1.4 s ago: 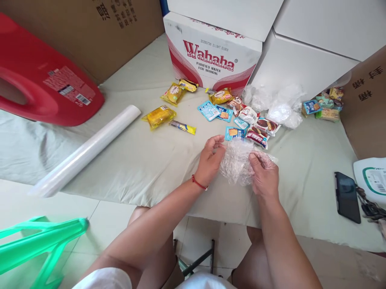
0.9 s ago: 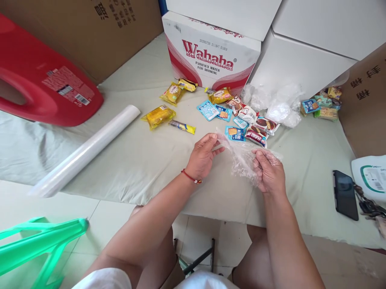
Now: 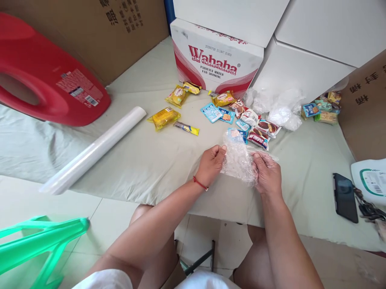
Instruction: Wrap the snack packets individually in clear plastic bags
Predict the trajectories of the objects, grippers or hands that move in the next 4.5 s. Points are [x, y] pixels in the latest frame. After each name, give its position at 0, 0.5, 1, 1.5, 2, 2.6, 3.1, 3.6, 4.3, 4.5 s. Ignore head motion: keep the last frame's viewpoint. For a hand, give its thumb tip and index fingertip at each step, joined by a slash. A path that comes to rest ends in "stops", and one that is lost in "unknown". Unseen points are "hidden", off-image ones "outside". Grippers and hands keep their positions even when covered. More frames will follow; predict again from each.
clear plastic wrap sheet: [240, 161] [242, 165] [242, 161] [246, 162] [244, 166] [249, 166] [243, 163] [236, 163] [238, 159] [238, 159]
left hand: [229, 145]/[224, 160] [224, 150]/[223, 153] [234, 153]/[227, 163] [224, 144]/[227, 151] [229, 166]/[230, 155] [230, 152]/[228, 152] [225, 146]/[217, 148] [207, 135]/[201, 143] [213, 152]/[204, 153] [213, 145]/[202, 147]
right hand: [255, 153]/[252, 154] [258, 152]/[256, 153] [260, 151]/[257, 153] [260, 151]/[257, 152] [271, 152]/[267, 153] [276, 152]/[272, 153] [272, 152]/[269, 153] [267, 155]/[265, 156] [269, 153]/[268, 156] [268, 156]/[272, 153]

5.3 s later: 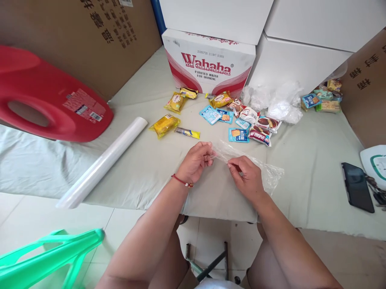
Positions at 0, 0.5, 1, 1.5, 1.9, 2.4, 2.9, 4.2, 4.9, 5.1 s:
clear plastic wrap sheet: [244, 157] [243, 155] [247, 164] [249, 164] [238, 168] [212, 165] [217, 157] [230, 172] [227, 176] [228, 175]
left hand: [215, 141]/[212, 148] [201, 137]/[207, 152] [228, 162]/[220, 165] [232, 160]/[231, 163] [224, 153]/[221, 158] [190, 134]/[191, 143] [187, 134]/[180, 136] [191, 171]/[207, 152] [198, 152]/[206, 156] [199, 147]/[205, 147]
right hand: [231, 166]/[227, 166] [237, 163]/[230, 158] [226, 174]/[221, 172] [231, 165]/[234, 160] [241, 158]/[240, 161] [239, 159]/[241, 163] [253, 156]/[257, 159] [277, 181]/[273, 183] [185, 226]/[181, 205] [185, 223]/[177, 208]

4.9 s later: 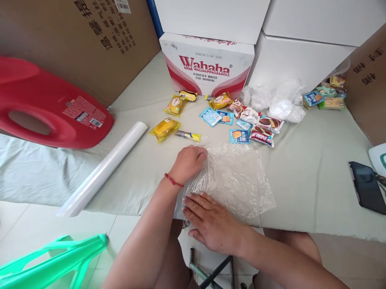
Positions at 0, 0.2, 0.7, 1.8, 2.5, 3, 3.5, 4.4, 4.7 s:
clear plastic wrap sheet: [229, 180] [230, 178] [234, 175] [233, 178] [226, 180] [224, 184] [220, 187] [218, 189] [220, 186]
light blue snack packet: [210, 117] [210, 117] [210, 117] [210, 117] [222, 110] [217, 165] [217, 167] [212, 164] [211, 165]
left hand: [198, 156]/[207, 159] [200, 150]/[205, 150] [212, 152]/[213, 147] [218, 153]/[214, 142] [210, 154]/[211, 144] [204, 147]/[206, 142] [205, 147]/[205, 141] [205, 147]/[205, 140] [207, 151]/[206, 141]
right hand: [187, 233]/[182, 211] [187, 230]/[178, 214] [211, 211]/[202, 208] [245, 128]/[242, 131] [223, 113]/[222, 109] [220, 162]/[212, 156] [219, 177]/[213, 161] [216, 174]/[211, 160] [205, 146]/[200, 143]

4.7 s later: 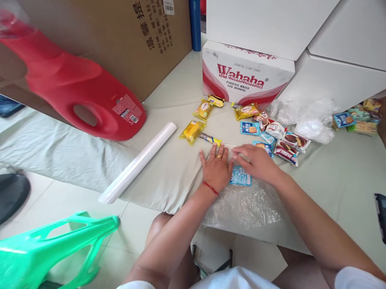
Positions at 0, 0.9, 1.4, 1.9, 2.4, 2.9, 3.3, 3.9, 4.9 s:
clear plastic wrap sheet: [241, 197] [245, 193] [243, 195] [237, 196] [238, 173] [236, 169] [232, 167] [243, 165] [224, 157]
light blue snack packet: [240, 177] [240, 177] [240, 177] [244, 183] [237, 182] [237, 182] [230, 178] hidden [239, 182]
yellow cake packet: [192, 131] [254, 165] [241, 172] [241, 173] [239, 172] [239, 173] [236, 171] [242, 176] [229, 172]
left hand: [232, 160]/[230, 149] [226, 153]/[227, 148] [234, 160]/[228, 151] [240, 171]/[239, 156] [231, 164]/[239, 160] [220, 170]/[223, 166] [196, 149]/[195, 145] [240, 174]/[246, 174] [233, 171]/[238, 171]
right hand: [233, 156]/[227, 152] [256, 173]/[251, 155] [258, 190]/[255, 167] [260, 207]/[251, 203] [245, 161]/[247, 166] [246, 164]/[249, 169] [242, 165]/[247, 172] [259, 157]/[259, 162] [237, 175]/[235, 176]

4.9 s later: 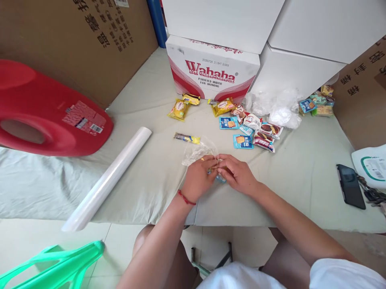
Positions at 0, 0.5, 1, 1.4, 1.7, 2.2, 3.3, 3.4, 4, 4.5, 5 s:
clear plastic wrap sheet: [205, 155] [208, 162] [207, 164] [208, 164] [221, 165] [224, 170] [238, 166] [239, 166] [243, 163] [326, 143] [327, 132]
light blue snack packet: [221, 177] [212, 174] [211, 175] [211, 176] hidden hidden [239, 164] [240, 165] [244, 163] [327, 142] [327, 131]
yellow cake packet: [212, 169] [212, 165] [213, 165] [210, 167] [215, 168] [222, 170] [239, 176] [239, 178] [241, 152] hidden hidden
left hand: [216, 167]/[221, 167] [197, 158]/[191, 139] unknown
right hand: [220, 170]/[218, 172] [221, 179]/[215, 183] [219, 178]/[216, 184] [221, 180]/[208, 173] [221, 187]/[210, 176] [233, 177]/[235, 168] [247, 167]/[240, 161] [246, 166]/[240, 160] [246, 171]/[245, 159] [323, 141]/[327, 141] unknown

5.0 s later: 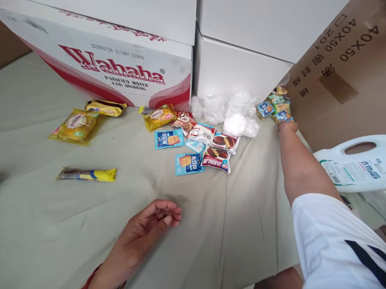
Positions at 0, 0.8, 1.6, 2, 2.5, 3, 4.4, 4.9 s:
clear plastic wrap sheet: [286, 140] [285, 122] stops
light blue snack packet: [286, 139] [285, 121] stops
crumpled clear plastic wrap: [197, 108] [197, 108] [197, 108] [196, 109] [180, 216] [183, 201] [193, 186] [179, 199]
left hand: [171, 215]/[177, 211] [178, 223]/[184, 224] [145, 219]/[162, 214] [156, 229]/[160, 236] [158, 249]/[158, 239] [144, 224]/[146, 225] [161, 226]/[156, 213] [149, 203]/[150, 212]

